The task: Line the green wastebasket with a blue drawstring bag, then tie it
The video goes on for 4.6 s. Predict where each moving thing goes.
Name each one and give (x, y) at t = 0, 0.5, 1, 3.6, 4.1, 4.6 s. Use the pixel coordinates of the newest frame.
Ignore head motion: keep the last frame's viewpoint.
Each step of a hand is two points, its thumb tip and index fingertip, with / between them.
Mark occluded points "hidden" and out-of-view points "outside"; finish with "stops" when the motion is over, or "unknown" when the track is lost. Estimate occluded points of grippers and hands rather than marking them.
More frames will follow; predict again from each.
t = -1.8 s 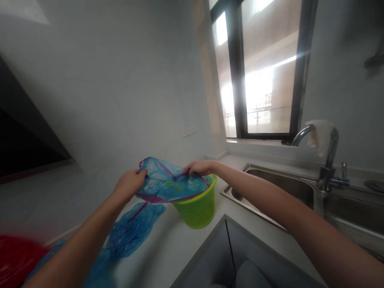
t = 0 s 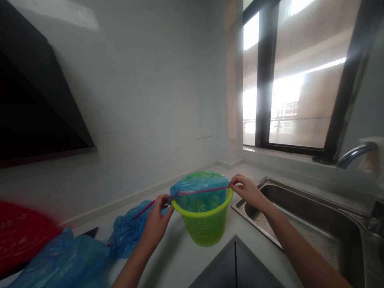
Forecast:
left hand: (176, 205)/(173, 199) (180, 216)/(180, 214) (186, 234)/(190, 228) unknown
right hand: (230, 186)/(230, 189) (229, 187)/(230, 193) (231, 191)/(231, 196) (231, 187)/(230, 189) (226, 198)/(230, 210) (219, 204)/(223, 218)

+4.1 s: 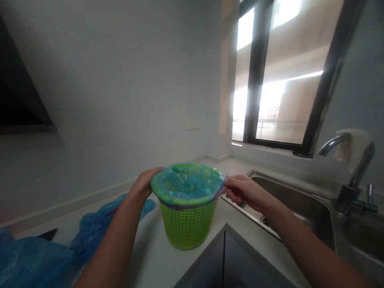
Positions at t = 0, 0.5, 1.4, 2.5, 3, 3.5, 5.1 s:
blue plastic bag with red drawstring: (188, 185) (189, 186) (195, 182) (193, 176) (191, 179) (188, 178) (174, 177)
left hand: (166, 168)/(165, 170) (164, 165)/(160, 163) (165, 195)/(166, 200) (160, 173)/(162, 177) (156, 175)/(153, 181) (157, 168)/(157, 170) unknown
right hand: (222, 182)/(225, 195) (216, 188)/(219, 203) (215, 169)/(216, 171) (210, 160)/(209, 159) (215, 159)/(224, 170) (219, 170)/(223, 178) (213, 149)/(215, 153)

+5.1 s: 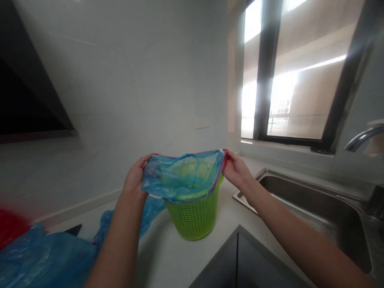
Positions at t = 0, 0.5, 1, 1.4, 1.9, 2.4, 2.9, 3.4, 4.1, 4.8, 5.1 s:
blue plastic bag with red drawstring: (185, 176) (194, 173) (194, 172) (196, 171) (196, 174) (195, 171) (194, 174) (194, 173) (194, 173) (196, 174) (198, 174)
right hand: (223, 148)/(225, 151) (240, 149)/(234, 143) (249, 147)/(242, 141) (243, 153)/(242, 147) (247, 149)/(249, 148) (239, 154)/(242, 151) (237, 154)/(242, 149) (240, 155)/(246, 150) (237, 156)/(243, 153) (237, 159)/(242, 155) (242, 152)/(245, 149)

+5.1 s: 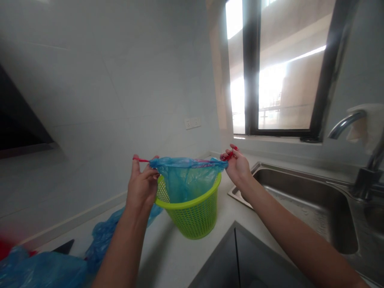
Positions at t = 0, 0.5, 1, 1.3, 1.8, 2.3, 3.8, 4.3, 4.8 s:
blue plastic bag with red drawstring: (188, 176) (187, 187) (197, 185) (198, 189) (192, 189) (197, 189) (184, 188) (184, 180) (185, 184)
left hand: (159, 170)/(136, 156) (148, 159)/(153, 167) (196, 163)/(193, 163) (194, 166)/(186, 163) (191, 164)/(188, 162) (200, 173)/(197, 169) (178, 169)/(174, 166) (145, 165)/(137, 164) (157, 162)/(148, 159)
right hand: (231, 150)/(234, 147) (213, 161)/(217, 168) (194, 159)/(191, 161) (190, 165)/(186, 171) (191, 163)/(193, 173) (192, 161)/(195, 174) (192, 167)/(193, 174) (218, 167)/(223, 173) (203, 159)/(200, 163)

